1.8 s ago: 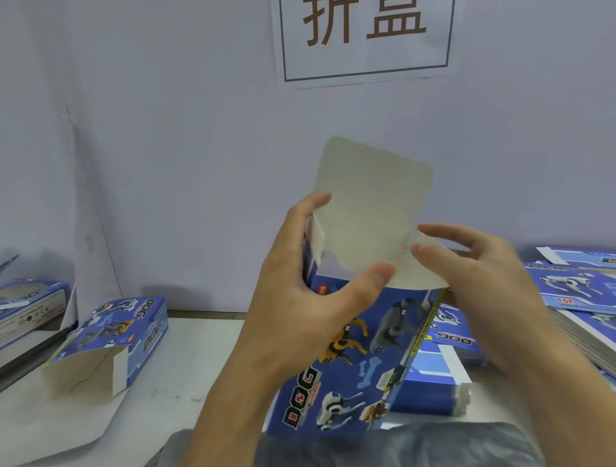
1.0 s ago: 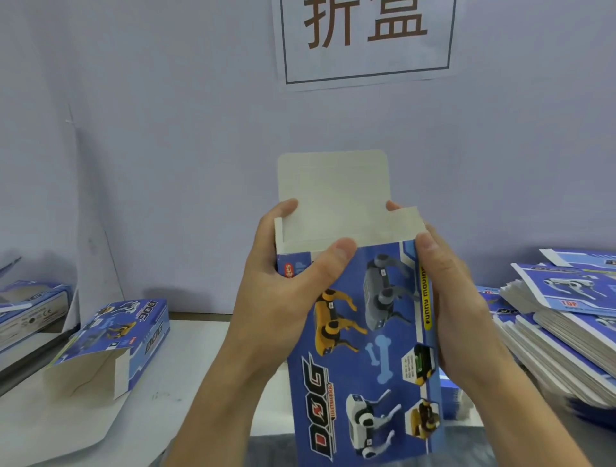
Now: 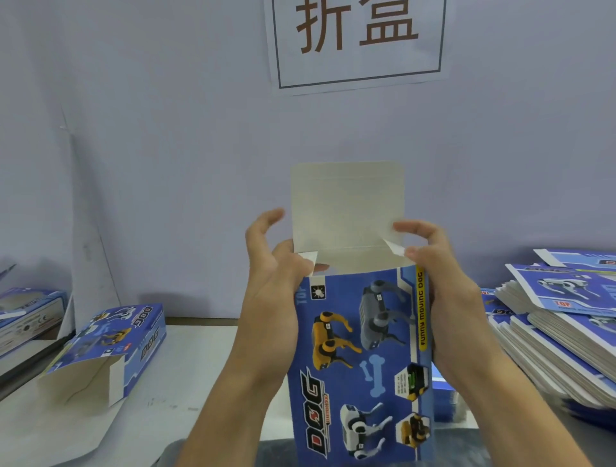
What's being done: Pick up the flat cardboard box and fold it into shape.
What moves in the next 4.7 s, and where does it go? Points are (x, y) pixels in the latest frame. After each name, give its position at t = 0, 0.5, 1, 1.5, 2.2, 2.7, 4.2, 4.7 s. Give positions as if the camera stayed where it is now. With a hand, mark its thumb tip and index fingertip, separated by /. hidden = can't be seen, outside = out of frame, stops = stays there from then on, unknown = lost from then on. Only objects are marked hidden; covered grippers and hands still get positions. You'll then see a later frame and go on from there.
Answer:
blue robot dog cardboard box: (362, 361) (348, 366) (392, 349) (360, 426) (379, 406) (351, 255) (19, 342) (19, 342)
blue robot dog cardboard box: (425, 374) (425, 374) (425, 374) (425, 374) (425, 374) (425, 374) (379, 369) (362, 252)
left hand: (309, 258)/(305, 206) (266, 234)/(291, 265) (276, 233)/(303, 244) (332, 294)/(331, 279) (324, 280)/(337, 285) (298, 307)/(300, 265) (328, 349)/(332, 349) (263, 286)/(243, 274)
right hand: (395, 254)/(376, 235) (429, 237)/(378, 266) (419, 246)/(401, 246) (367, 287)/(357, 281) (417, 263)/(416, 250) (525, 281)/(510, 262) (364, 376)/(351, 357) (420, 254)/(396, 250)

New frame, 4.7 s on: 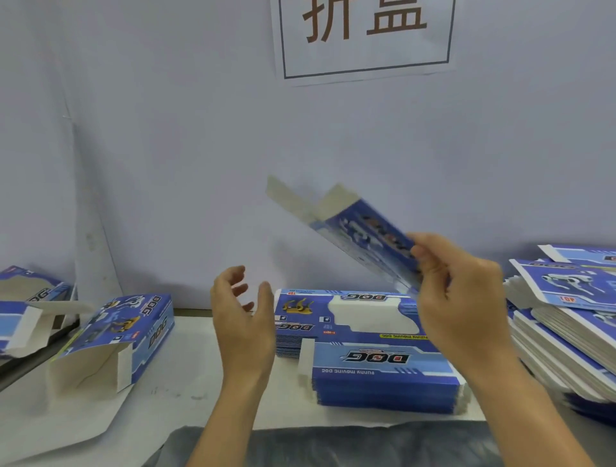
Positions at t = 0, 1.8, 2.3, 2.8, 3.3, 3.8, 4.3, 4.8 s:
blue robot dog cardboard box: (371, 241) (368, 307) (397, 326) (387, 309) (383, 290) (350, 277) (340, 292) (353, 305)
left hand: (267, 278)/(247, 265) (389, 308)/(332, 228) (411, 323)/(355, 234) (393, 278)/(323, 210) (374, 278)/(356, 252) (342, 251)/(330, 241) (326, 220)/(262, 190) (350, 223)/(296, 172)

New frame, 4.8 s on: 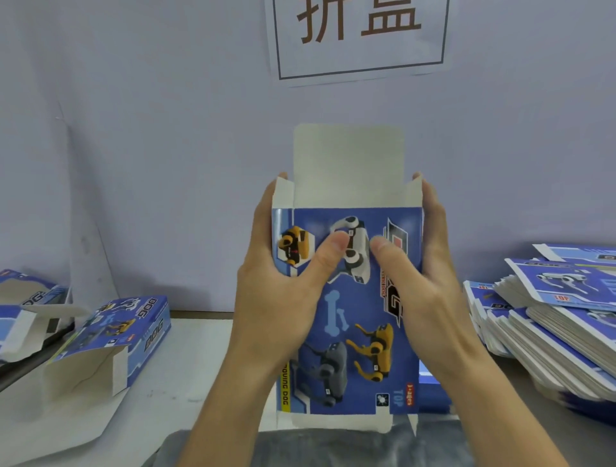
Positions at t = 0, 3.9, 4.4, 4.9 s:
blue robot dog cardboard box: (346, 306) (381, 324) (351, 327) (347, 358)
left hand: (344, 224)/(290, 173) (284, 200)/(324, 212) (328, 236)/(316, 234) (286, 237)/(288, 260)
right hand: (371, 240)/(409, 179) (410, 239)/(394, 193) (375, 239)/(368, 219) (372, 247)/(374, 258)

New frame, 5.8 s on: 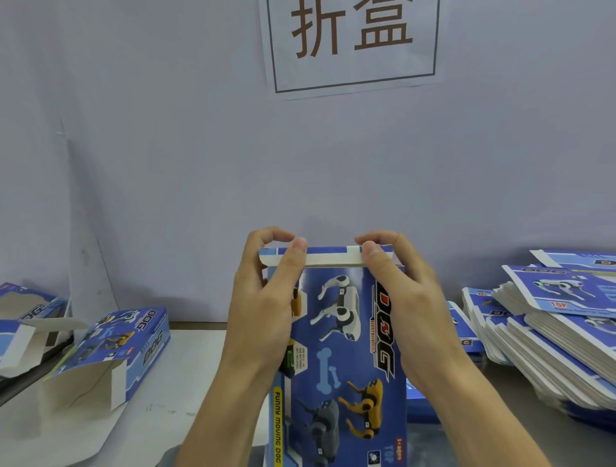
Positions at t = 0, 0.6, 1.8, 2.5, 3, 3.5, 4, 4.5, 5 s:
blue robot dog cardboard box: (337, 361) (331, 373) (343, 362) (257, 267) (367, 224) (322, 334) (340, 357) (345, 372) (348, 386)
left hand: (303, 241)/(302, 244) (300, 249)/(313, 260) (327, 276)/(320, 269) (173, 252)/(171, 262) (326, 274)/(333, 282) (285, 249)/(263, 230) (314, 262)/(296, 246) (303, 261)/(299, 254) (298, 288)/(316, 297)
right hand: (370, 249)/(356, 246) (370, 267)/(361, 273) (362, 266)/(363, 265) (393, 245)/(366, 242) (383, 236)/(424, 216) (347, 326)/(357, 249) (350, 281)/(368, 231) (355, 295)/(348, 247) (370, 289)/(354, 305)

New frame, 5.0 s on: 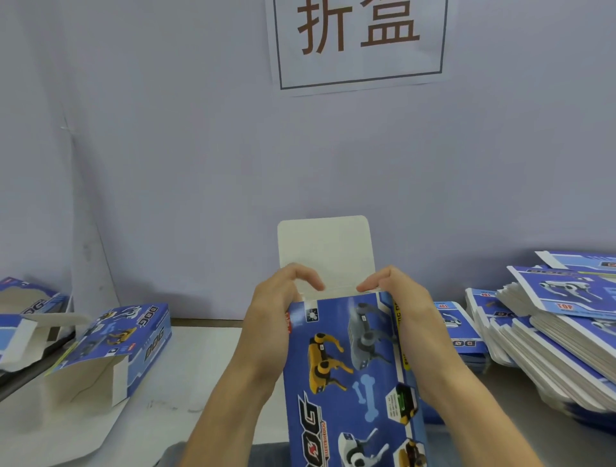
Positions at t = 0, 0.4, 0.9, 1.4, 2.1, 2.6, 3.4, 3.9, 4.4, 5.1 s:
blue robot dog cardboard box: (352, 385) (347, 386) (351, 384) (343, 402) (353, 413) (374, 338) (14, 336) stops
blue robot dog cardboard box: (381, 378) (381, 378) (381, 378) (381, 378) (381, 378) (381, 378) (381, 378) (382, 364) (363, 244) (419, 248)
left hand: (303, 285)/(321, 294) (289, 269)/(309, 270) (275, 258)/(293, 260) (294, 283)/(298, 267) (329, 297)/(336, 283) (316, 367)/(317, 305) (290, 299)/(287, 277) (323, 318)/(313, 300) (303, 271)/(264, 247) (299, 284)/(307, 257)
right hand: (376, 287)/(359, 303) (377, 276)/(365, 282) (358, 280)/(370, 229) (396, 256)/(331, 284) (371, 296)/(365, 292) (507, 255)/(508, 256) (383, 316)/(377, 302) (349, 365)/(338, 347) (450, 211)/(443, 251) (436, 247)/(405, 252)

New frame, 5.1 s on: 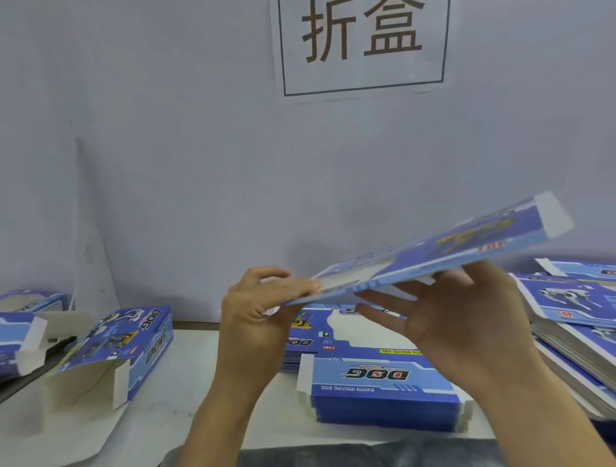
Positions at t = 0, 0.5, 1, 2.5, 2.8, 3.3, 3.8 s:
blue robot dog cardboard box: (424, 258) (393, 297) (373, 279) (351, 266) (348, 270) (356, 286) (370, 284)
left hand: (302, 289)/(310, 263) (386, 381)/(362, 260) (338, 264)/(351, 280) (320, 267)/(277, 220) (347, 309)/(275, 223) (358, 255)/(331, 226) (366, 284)/(346, 265)

